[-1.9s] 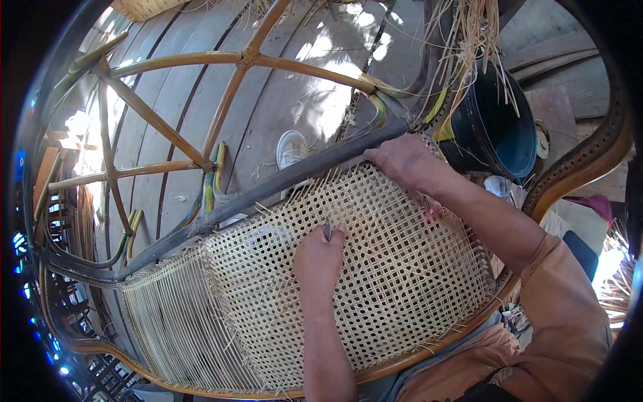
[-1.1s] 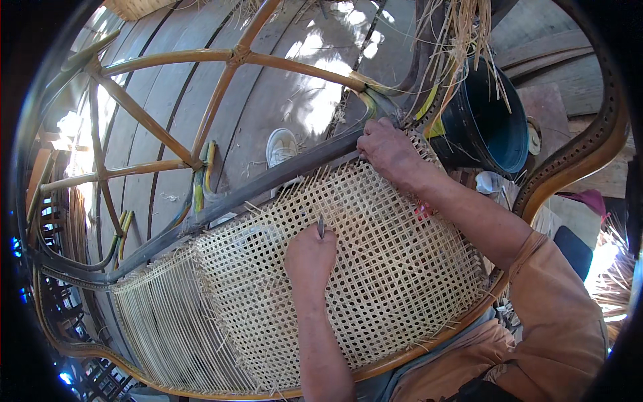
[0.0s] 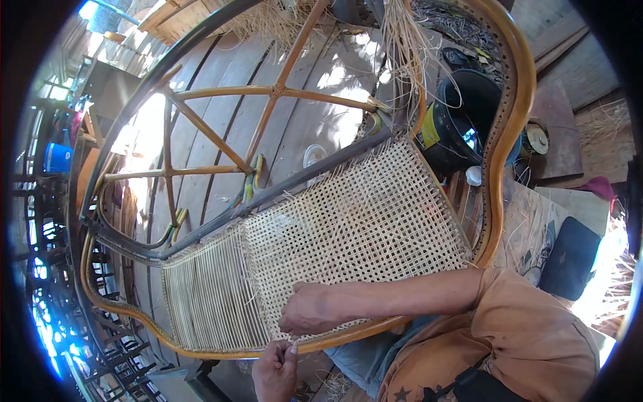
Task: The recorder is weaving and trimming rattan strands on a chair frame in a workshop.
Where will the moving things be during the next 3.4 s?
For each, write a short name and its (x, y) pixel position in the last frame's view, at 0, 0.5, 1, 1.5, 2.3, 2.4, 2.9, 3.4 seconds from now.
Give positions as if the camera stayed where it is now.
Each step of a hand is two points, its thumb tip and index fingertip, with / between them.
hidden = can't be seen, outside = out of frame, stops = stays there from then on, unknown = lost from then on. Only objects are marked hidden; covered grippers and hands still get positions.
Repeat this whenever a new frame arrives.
small knife with dark handle: hidden hidden hidden hidden outside outside (362, 201) hidden
long thin rattan strand: (292, 340) (279, 355) (285, 350) (285, 344) (219, 388) (239, 355) (375, 133) (352, 152)
left hand: (291, 347)/(286, 346) (274, 363)/(271, 363) (280, 360)/(275, 360) (280, 353)/(281, 352) (213, 399)/(207, 396) (195, 373)/(190, 362) (366, 173)/(368, 179) (332, 202)/(327, 206)
right hand: (297, 331)/(299, 324) (351, 199)/(347, 200) (333, 256)/(326, 256) (295, 323)/(296, 319) (225, 375)/(223, 365) (182, 321)/(169, 298) (302, 96)/(303, 96) (351, 181)/(356, 176)

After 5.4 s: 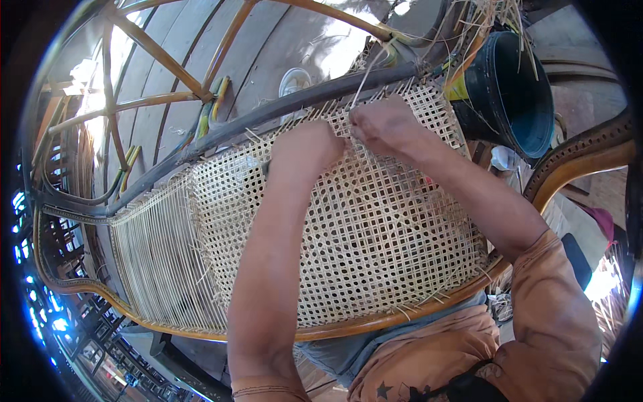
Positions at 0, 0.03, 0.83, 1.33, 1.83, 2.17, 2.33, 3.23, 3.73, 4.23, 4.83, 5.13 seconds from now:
small knife with dark handle: (267, 168) (271, 166) (269, 164) (239, 199) (209, 249) (259, 186) (259, 179) (248, 191) (209, 250) (262, 180) (241, 206) (226, 259)
long thin rattan strand: (360, 90) (361, 90) (372, 89) (354, 90) (300, 174) (367, 89) (359, 90) (338, 97) (351, 98) (354, 95) (355, 95) (361, 85)
left hand: (334, 145)/(321, 146) (332, 146)/(318, 147) (327, 151)/(319, 149) (313, 162)/(296, 167) (279, 189)/(271, 199) (313, 165)/(308, 163) (313, 163)/(310, 161) (319, 166)/(299, 169) (286, 189)/(266, 204) (312, 168)/(309, 167) (305, 177)/(290, 176) (277, 205)/(268, 213)
right hand: (361, 125)/(367, 123) (361, 126)/(368, 125) (356, 135)/(364, 134) (357, 142)/(343, 137) (313, 164)/(317, 160) (346, 140)/(356, 138) (351, 145)/(359, 145) (347, 147)/(335, 141) (308, 161)/(317, 165) (351, 153)/(355, 157) (338, 152)/(336, 150) (341, 131)/(343, 131)

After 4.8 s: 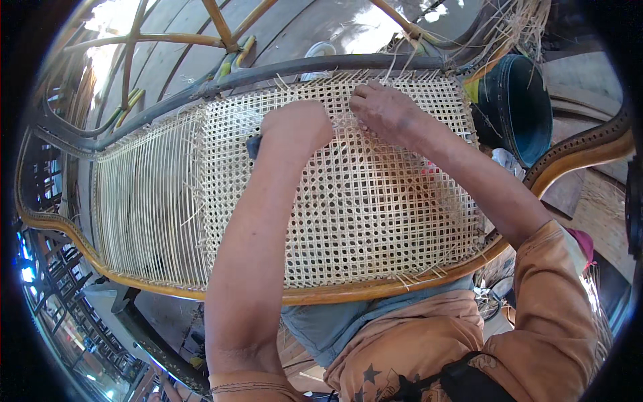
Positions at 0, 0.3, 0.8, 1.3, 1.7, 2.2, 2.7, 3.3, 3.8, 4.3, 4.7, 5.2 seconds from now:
small knife with dark handle: (253, 147) (226, 198) (322, 126) (340, 123) (342, 124) (296, 173) hidden hidden hidden hidden hidden (355, 142)
long thin rattan strand: (390, 68) (397, 61) (380, 81) (407, 61) (409, 65) (409, 67) (224, 291) (199, 311) (202, 327) hidden hidden (483, 67)
left hand: (327, 129)/(310, 128) (295, 149)/(280, 158) (328, 132)/(314, 143) (349, 134)/(335, 148) (347, 135)/(336, 143) (299, 186)/(282, 192) (210, 286)/(199, 290) (185, 326)/(180, 328) (154, 386)/(167, 388) unknown
right hand: (362, 115)/(360, 112) (369, 96)/(371, 97) (392, 90)/(393, 91) (425, 65)/(440, 66) (430, 59)/(455, 73) (440, 19)/(430, 18) (396, 91)/(408, 60) (384, 125)/(386, 96) (327, 136)/(328, 131) unknown

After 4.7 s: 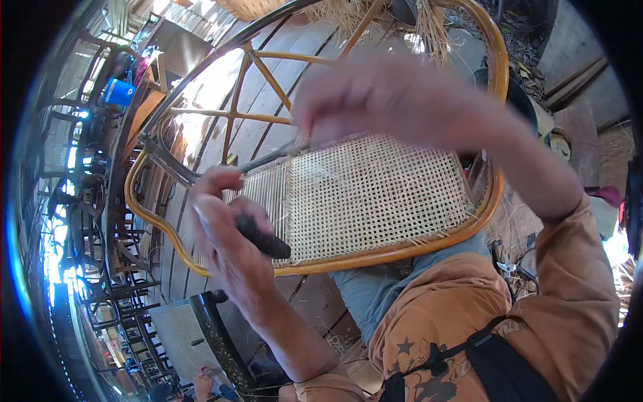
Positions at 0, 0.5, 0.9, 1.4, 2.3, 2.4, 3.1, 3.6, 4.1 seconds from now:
small knife with dark handle: (256, 237) (378, 168) (363, 168) (327, 180) (326, 176) (327, 175) (332, 179) (340, 198) (350, 221)
long thin rattan strand: (276, 159) (404, 99) (392, 122) (378, 138) (372, 123) (371, 125) hidden hidden hidden
left hand: (212, 197)/(246, 187) (383, 151)/(385, 158) (354, 171)/(350, 176) (365, 168)/(358, 171) (355, 168)/(355, 171) (357, 167)/(356, 170) (352, 169)/(351, 169) (339, 205)/(342, 212) (351, 224)/(348, 229)
right hand: (318, 115)/(313, 116) (359, 40)/(357, 42) (383, 156)/(384, 158) (384, 159)/(385, 160) (380, 162)/(385, 165) (379, 161)/(384, 166) (377, 146)/(379, 149) (398, 172)/(396, 159) (396, 182)/(398, 168)

